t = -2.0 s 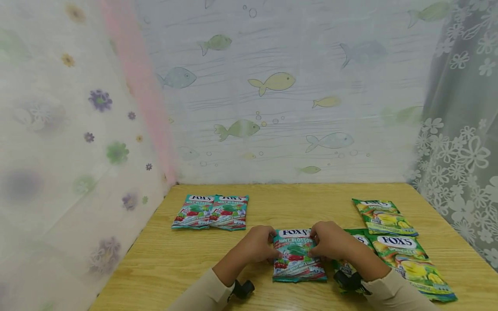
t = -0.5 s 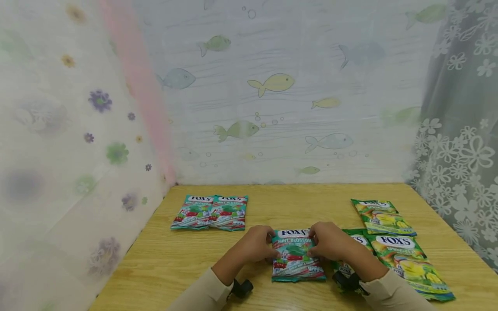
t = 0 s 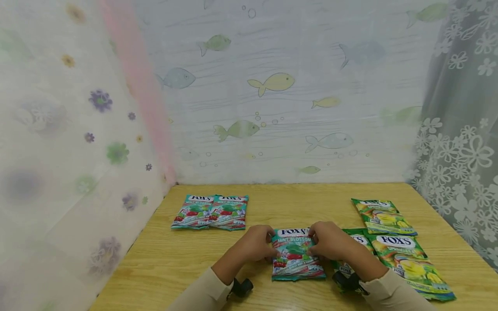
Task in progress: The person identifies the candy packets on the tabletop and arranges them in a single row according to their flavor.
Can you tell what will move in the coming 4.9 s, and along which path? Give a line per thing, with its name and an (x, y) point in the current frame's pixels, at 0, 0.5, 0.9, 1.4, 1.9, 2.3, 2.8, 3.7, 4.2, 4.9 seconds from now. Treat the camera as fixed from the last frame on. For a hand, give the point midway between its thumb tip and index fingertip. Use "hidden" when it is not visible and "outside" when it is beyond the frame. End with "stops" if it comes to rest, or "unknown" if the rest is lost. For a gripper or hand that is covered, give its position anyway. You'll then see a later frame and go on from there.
teal Fox's Mint Blossom candy packet: (296, 254) (297, 254) (296, 254) (296, 254) (294, 248) (294, 242) (293, 234) (286, 213) (280, 200) (269, 191)
left hand: (277, 246) (276, 246) (274, 256) (277, 255) (274, 248) (275, 237) (275, 230) (268, 209) (262, 195) (250, 190)
right hand: (304, 245) (304, 244) (309, 251) (306, 244) (304, 238) (305, 228) (307, 222) (302, 199) (296, 188) (282, 188)

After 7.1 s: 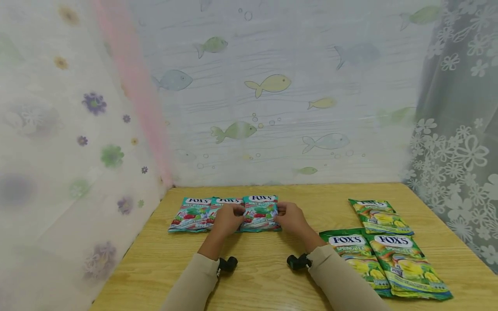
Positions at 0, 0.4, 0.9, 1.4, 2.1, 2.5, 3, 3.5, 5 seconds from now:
left hand: (244, 214) (244, 215) (243, 217) (243, 218) (244, 218) (243, 218) (246, 215) (269, 217) (321, 249)
right hand: (272, 210) (273, 211) (273, 212) (273, 213) (273, 213) (272, 213) (277, 210) (302, 211) (340, 239)

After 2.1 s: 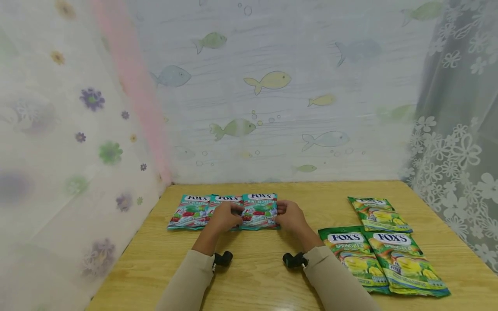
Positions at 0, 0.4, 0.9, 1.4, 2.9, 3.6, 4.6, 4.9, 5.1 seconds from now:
green Fox's Spring Tea candy packet: (354, 257) (354, 257) (354, 257) (354, 257) (351, 259) (331, 253) (321, 249) stops
left hand: (243, 215) (242, 215) (245, 213) (268, 214) (320, 246) (309, 248) (300, 245) (298, 247) (296, 245)
right hand: (272, 210) (271, 210) (276, 207) (301, 209) (339, 236) (322, 232) (326, 238) stops

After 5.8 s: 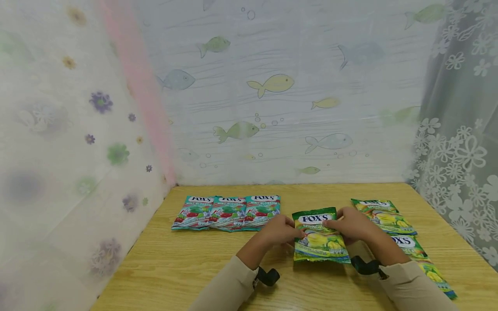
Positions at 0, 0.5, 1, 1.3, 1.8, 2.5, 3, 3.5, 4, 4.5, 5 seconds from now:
green Fox's Spring Tea candy packet: (319, 235) (318, 226) (316, 214) (315, 208) (314, 201) (310, 199) (307, 204) (303, 208) (300, 210) stops
left hand: (299, 236) (296, 218) (294, 209) (293, 205) (291, 202) (289, 201) (282, 198) (281, 200) (284, 205) (286, 208) (283, 217)
right hand: (326, 226) (328, 212) (329, 208) (329, 202) (329, 197) (325, 200) (322, 206) (318, 209) (315, 210) stops

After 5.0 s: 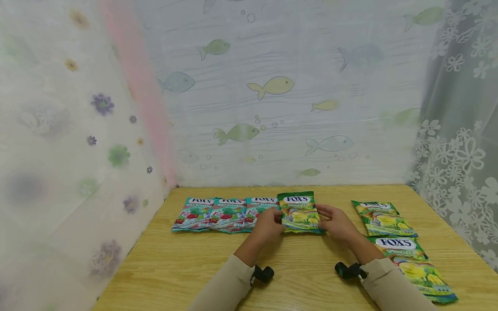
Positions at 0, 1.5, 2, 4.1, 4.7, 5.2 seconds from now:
left hand: (283, 219) (283, 222) (283, 222) (362, 214) (372, 215) (369, 217)
right hand: (314, 214) (313, 218) (313, 219) (396, 203) stops

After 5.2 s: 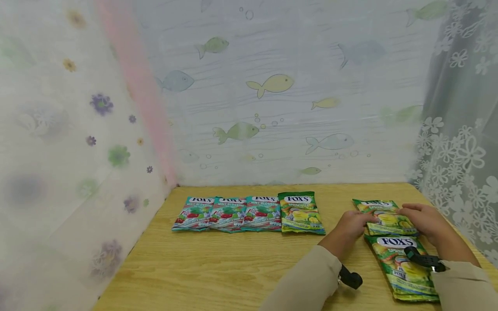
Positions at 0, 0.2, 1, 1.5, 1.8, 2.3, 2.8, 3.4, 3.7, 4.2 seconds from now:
green Fox's Spring Tea candy packet: (386, 218) (385, 217) (381, 207) (376, 201) (374, 200) (371, 196) (364, 198) (352, 203) (349, 205) (346, 209)
left hand: (370, 216) (371, 215) (366, 211) (362, 207) (360, 204) (355, 200) (347, 201) (337, 204) (335, 207) (333, 210)
right hand: (398, 205) (397, 202) (395, 194) (390, 190) (388, 188) (386, 186) (377, 187) (364, 192) (361, 194) (357, 197)

